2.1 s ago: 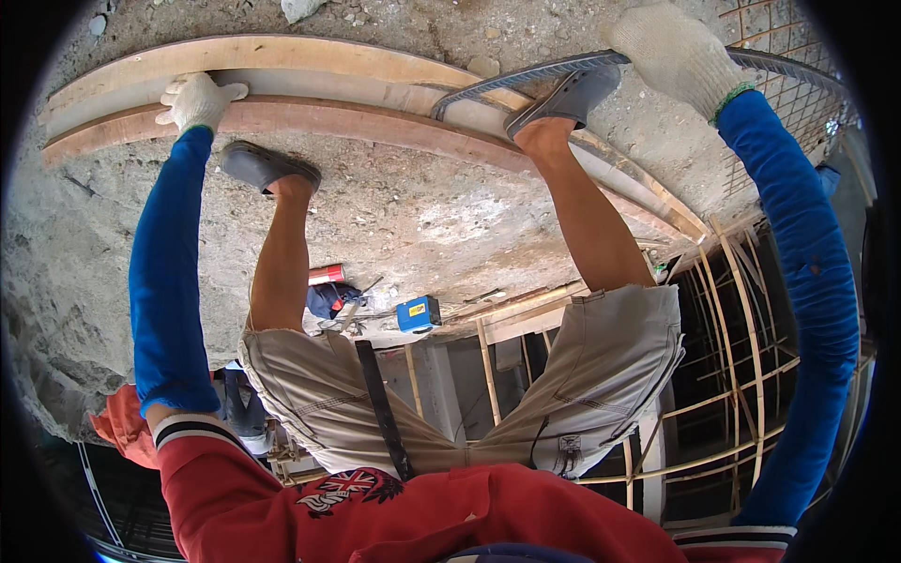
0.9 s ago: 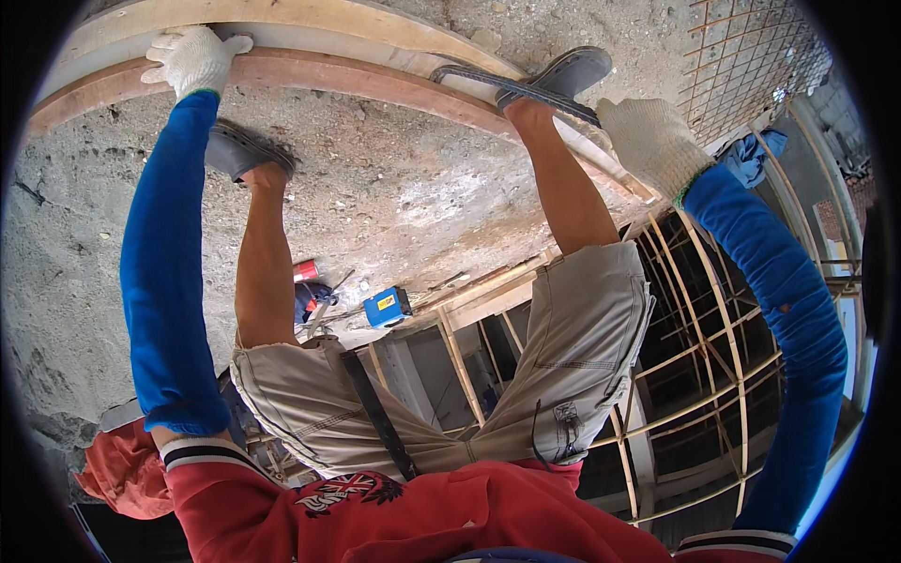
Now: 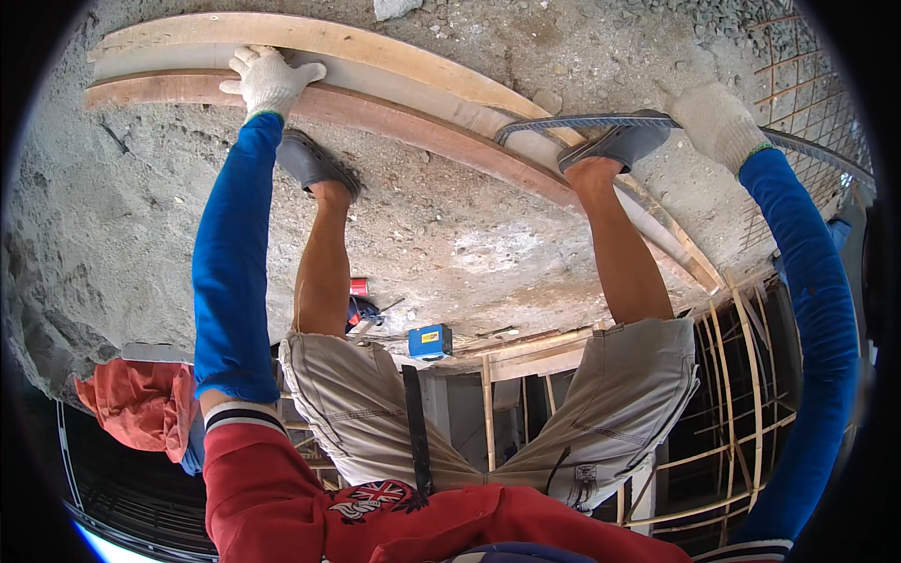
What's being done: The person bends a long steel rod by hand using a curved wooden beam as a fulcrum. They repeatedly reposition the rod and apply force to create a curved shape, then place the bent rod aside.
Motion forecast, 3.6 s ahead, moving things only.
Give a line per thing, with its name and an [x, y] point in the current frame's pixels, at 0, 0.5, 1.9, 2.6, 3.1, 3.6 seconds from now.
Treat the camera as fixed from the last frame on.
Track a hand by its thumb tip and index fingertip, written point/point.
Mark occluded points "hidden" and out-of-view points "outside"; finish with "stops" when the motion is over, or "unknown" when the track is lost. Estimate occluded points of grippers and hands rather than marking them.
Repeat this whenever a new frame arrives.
ribbed steel rod with hooked end: [683, 122] [660, 199] [583, 296] [486, 328] [559, 318] [573, 47]
left hand: [314, 70]/[246, 47] [324, 60]/[265, 100] [241, 171]/[227, 152] [477, 169]/[466, 101] [608, 420]/[579, 405] unknown
right hand: [696, 118]/[687, 111] [663, 198]/[663, 194] [560, 242]/[562, 235] [484, 333]/[476, 327] [530, 215]/[520, 213] outside

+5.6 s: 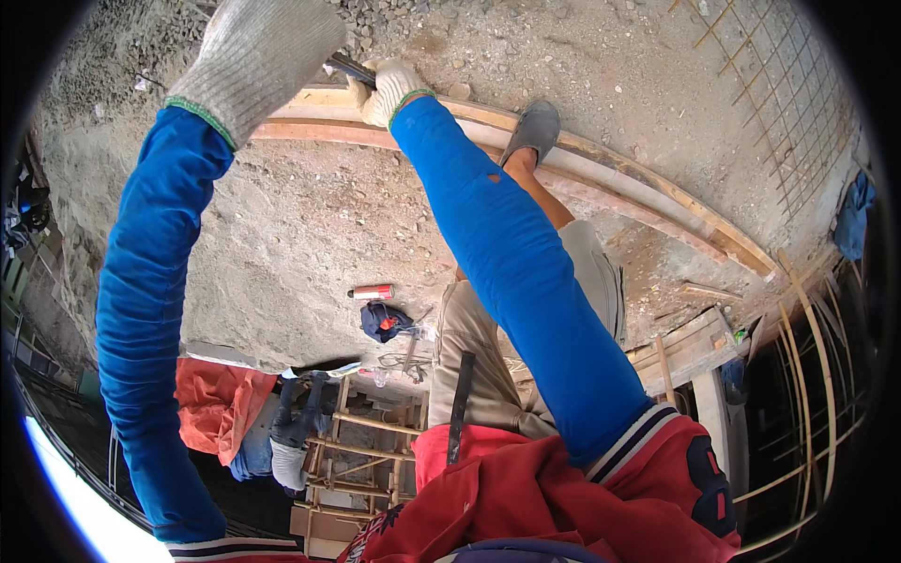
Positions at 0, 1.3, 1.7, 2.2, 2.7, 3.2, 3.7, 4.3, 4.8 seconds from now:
ribbed steel rod with hooked end: [345, 66] [519, 85] [502, 97] [513, 112] [496, 113] [488, 106] [474, 58] [410, 119] [487, 52]
long wooden formwork beam: [486, 141] [488, 147] [492, 126] [505, 125] [489, 119] [496, 126] [491, 125] [495, 122] [499, 133]
left hand: [290, 53]/[296, 38] [513, 157]/[489, 177] [522, 139]/[497, 155] [521, 136]/[498, 147] [516, 136]/[494, 153] [517, 142]/[501, 154] [520, 141]/[505, 154] [521, 142]/[504, 154] [530, 147]/[509, 160]
right hand: [374, 64]/[361, 70] [539, 93]/[535, 73] [523, 107]/[498, 86] [542, 123]/[502, 104] [518, 122]/[486, 102] [514, 106]/[476, 99] [501, 53]/[464, 47] [414, 120]/[395, 115] [508, 38]/[471, 36]

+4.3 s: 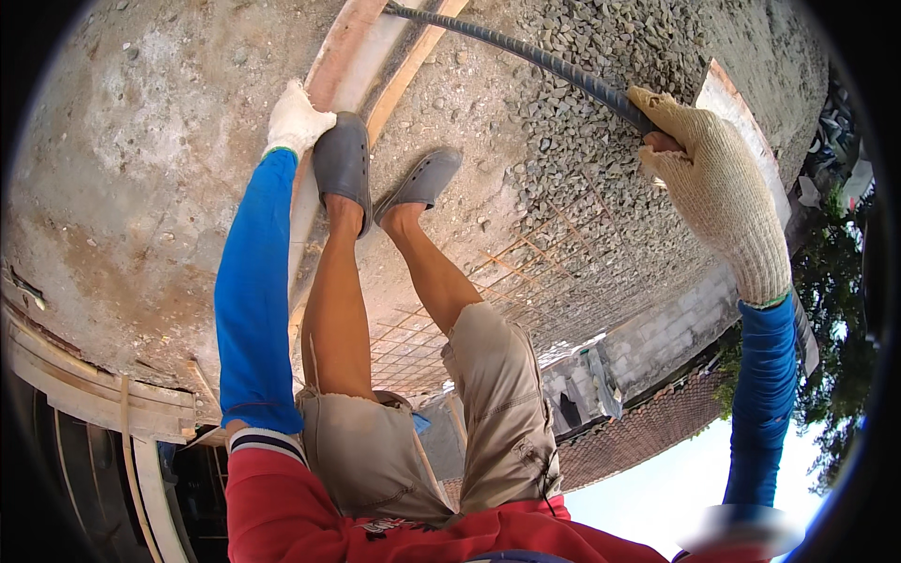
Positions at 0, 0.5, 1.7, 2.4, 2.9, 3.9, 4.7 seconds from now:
ribbed steel rod with hooked end: [631, 113] [566, 155] [642, 78] [687, 12] [639, 75] [575, 124] [525, 100]
long wooden formwork beam: [345, 73] [329, 76] [344, 74] [338, 69] [338, 69] [313, 68] [321, 79]
left hand: [328, 115]/[297, 88] [323, 128]/[287, 96] [332, 121]/[298, 98] [328, 123]/[308, 99] [326, 127]/[298, 101] [296, 96]/[287, 117] [321, 105]/[299, 118]
right hand: [655, 148]/[640, 97] [589, 192]/[593, 153] [672, 125]/[666, 75] [711, 74]/[687, 28] [693, 107]/[681, 67] [601, 155]/[599, 124] [578, 152]/[579, 139]

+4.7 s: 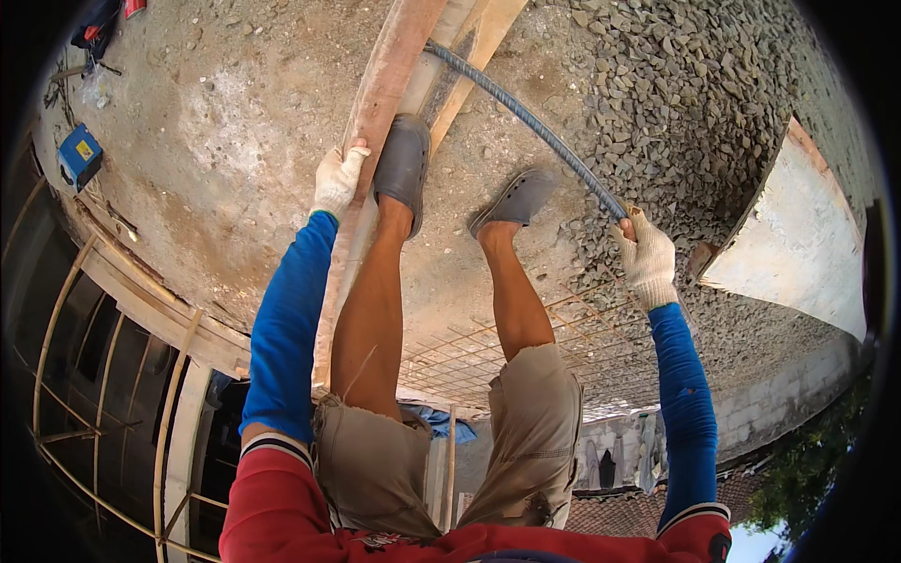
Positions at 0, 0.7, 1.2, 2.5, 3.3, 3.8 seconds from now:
ribbed steel rod with hooked end: [570, 158] [594, 146] [624, 281] [690, 156] hidden hidden
long wooden formwork beam: [373, 120] [388, 108] [399, 123] [399, 124] [397, 103] [394, 106]
left hand: [368, 146]/[356, 152] [392, 167]/[361, 149] [406, 175]/[377, 153] [408, 163]/[384, 147] [391, 148]/[375, 124] [390, 150]/[376, 127]
right hand: [619, 225]/[626, 210] [639, 222]/[647, 223] [621, 400]/[626, 397] [756, 330]/[752, 154] unknown

